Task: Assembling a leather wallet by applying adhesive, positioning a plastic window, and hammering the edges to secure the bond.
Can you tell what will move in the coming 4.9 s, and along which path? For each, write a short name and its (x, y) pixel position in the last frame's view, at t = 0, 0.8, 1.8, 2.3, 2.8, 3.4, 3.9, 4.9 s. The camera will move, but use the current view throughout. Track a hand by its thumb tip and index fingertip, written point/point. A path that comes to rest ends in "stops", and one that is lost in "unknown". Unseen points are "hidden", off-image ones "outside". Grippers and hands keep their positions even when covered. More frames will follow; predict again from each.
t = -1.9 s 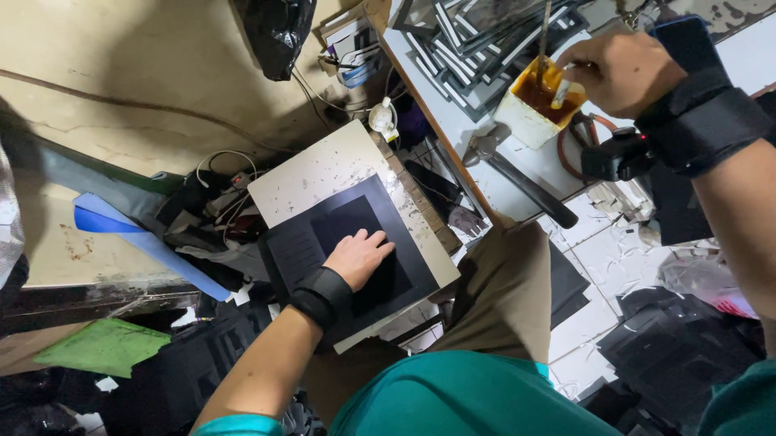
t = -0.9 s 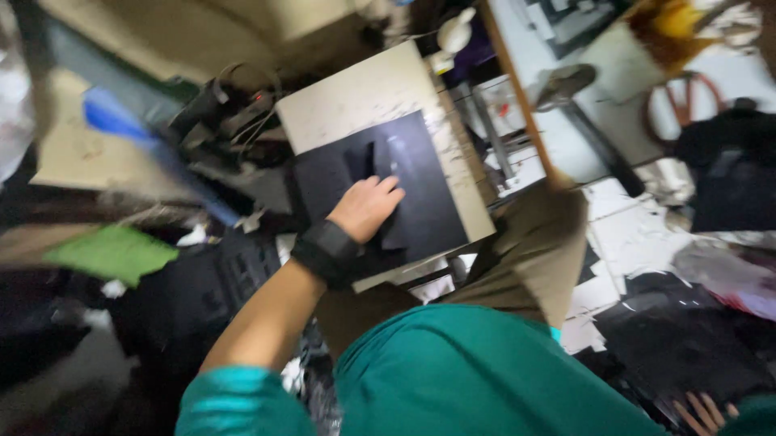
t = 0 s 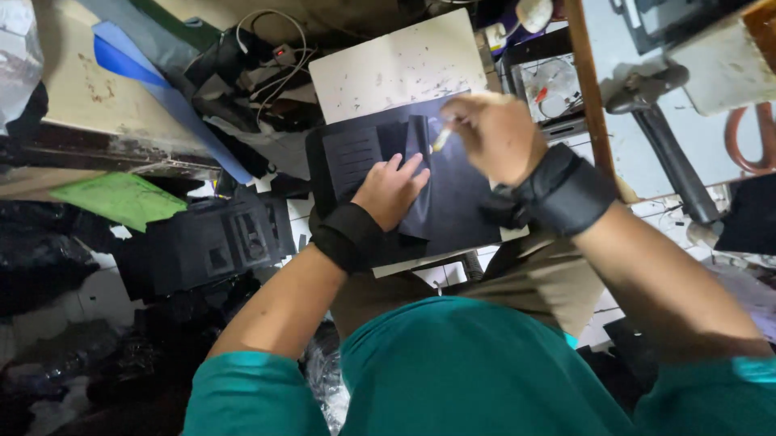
small white glue applicator: (443, 138) (448, 103) (465, 185) (474, 230) (503, 225) (540, 211) (647, 184) (672, 63)
left hand: (416, 182)/(422, 177) (416, 184)/(425, 172) (417, 180)/(430, 174) (405, 194)/(435, 168) (427, 211)/(435, 148) (434, 228)/(437, 140) (443, 230)/(441, 139) (342, 189)/(313, 150)
right hand: (447, 117)/(438, 119) (458, 94)/(454, 94) (477, 179)/(482, 184) (484, 225)/(475, 221) (508, 219)/(506, 217) (543, 212)/(545, 205) (638, 187)/(641, 170) (659, 68)/(652, 63)

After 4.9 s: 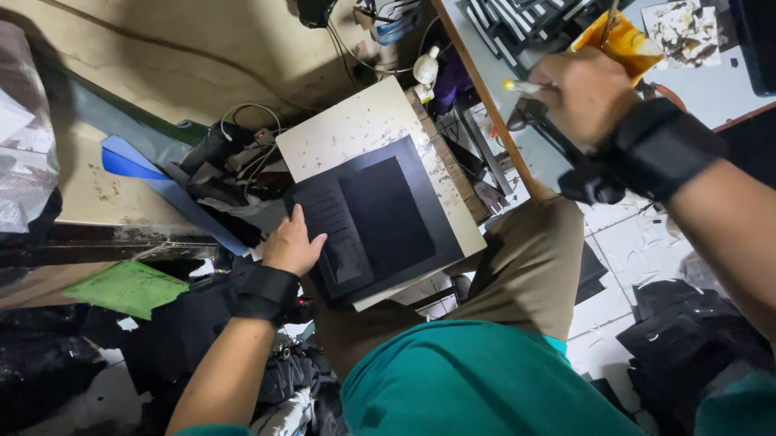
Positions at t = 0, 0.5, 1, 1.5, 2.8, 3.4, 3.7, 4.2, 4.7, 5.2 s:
black leather wallet panel: (372, 220) (377, 222) (379, 223) (379, 222) (372, 216) (360, 194) (374, 193) stops
small white glue applicator: (526, 87) (504, 83) (505, 93) (499, 101) (498, 105) (498, 105) (498, 105) (498, 105) hidden hidden
left hand: (324, 235)/(295, 207) (326, 244)/(292, 224) (328, 242)/(311, 244) (331, 240)/(315, 241) (328, 219)/(318, 209) (327, 164)/(330, 155) (354, 175)/(358, 165) (372, 222)/(376, 208) (366, 274)/(372, 220) (385, 271)/(387, 266)
right hand: (542, 92)/(537, 89) (527, 81)/(525, 84) (536, 90)/(523, 79) (538, 100)/(521, 102) (452, 188)/(443, 173) (463, 181)/(462, 174) (480, 231)/(485, 221) (475, 242)/(479, 230) (461, 238)/(433, 225) (438, 268)/(416, 257)

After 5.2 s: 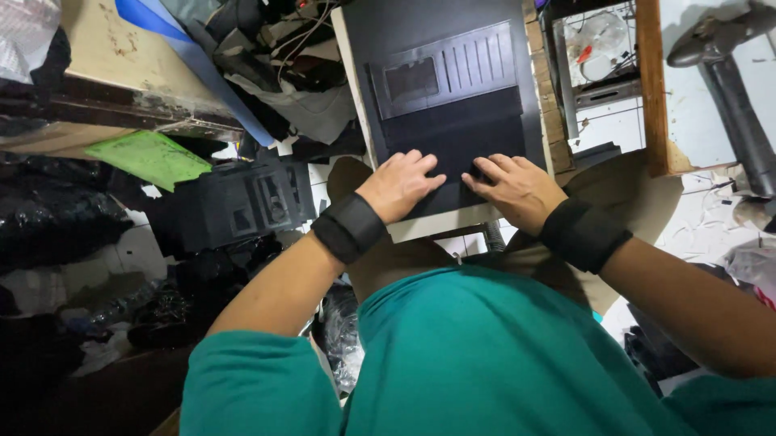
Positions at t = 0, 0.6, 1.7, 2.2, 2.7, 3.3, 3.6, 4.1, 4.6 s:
left hand: (436, 188)/(439, 183) (405, 190)/(402, 192) (405, 143)/(389, 151) (402, 143)/(387, 151) (401, 143)/(384, 150) (399, 141)/(387, 145) (414, 129)/(406, 123) (415, 123)/(406, 122) (423, 100)/(408, 109)
right hand: (493, 197)/(471, 180) (596, 156)/(594, 123) outside outside outside outside outside unknown

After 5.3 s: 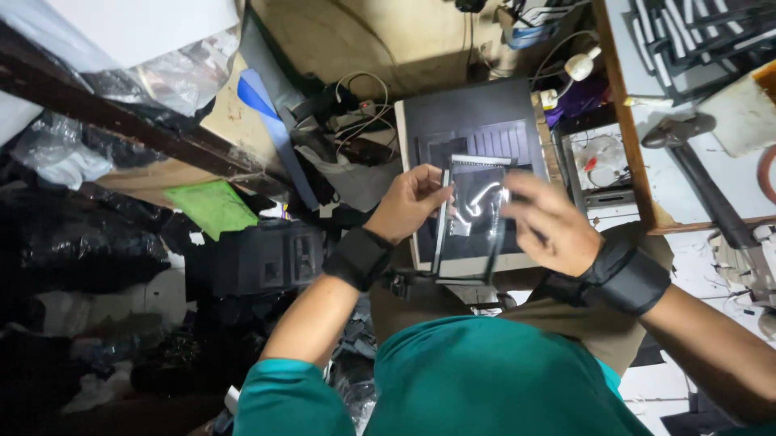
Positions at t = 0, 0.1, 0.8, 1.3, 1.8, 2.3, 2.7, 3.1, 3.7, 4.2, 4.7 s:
clear plastic window with black border: (473, 218) (472, 214) (472, 217) (469, 219) (470, 226) (412, 174) (448, 194) (451, 178) (461, 180) stops
left hand: (453, 193)/(450, 185) (457, 198)/(454, 188) (459, 189)/(463, 187) (460, 194)/(467, 192) (458, 199)/(467, 199) (394, 162)/(399, 159) (440, 190)/(443, 186) (449, 202)/(452, 194) stops
right hand: (517, 220)/(506, 203) (514, 196)/(519, 168) (471, 189)/(469, 189) (471, 190)/(468, 196) (474, 197)/(474, 203) (459, 277)/(456, 283) (461, 203)/(458, 203) (468, 198)/(466, 201) (469, 198)/(467, 202) (471, 196)/(466, 199) (469, 197)/(468, 193)

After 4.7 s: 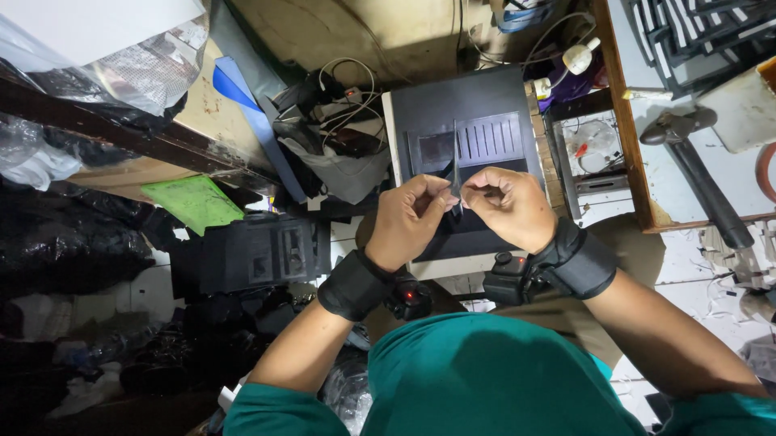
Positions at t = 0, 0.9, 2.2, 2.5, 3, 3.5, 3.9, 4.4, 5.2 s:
clear plastic window with black border: (455, 173) (467, 168) (422, 151) (428, 151) (418, 146) (414, 148) (414, 164) stops
left hand: (445, 195)/(449, 187) (448, 187)/(452, 179) (379, 146)/(385, 140) (388, 144)/(395, 138) (414, 176)/(427, 165) (453, 198)/(456, 185) stops
right hand: (465, 192)/(463, 188) (472, 187)/(469, 187) (516, 310)/(530, 303) (498, 240)/(499, 240) (480, 179)/(483, 161) (483, 187)/(500, 171) (472, 196)/(472, 197) stops

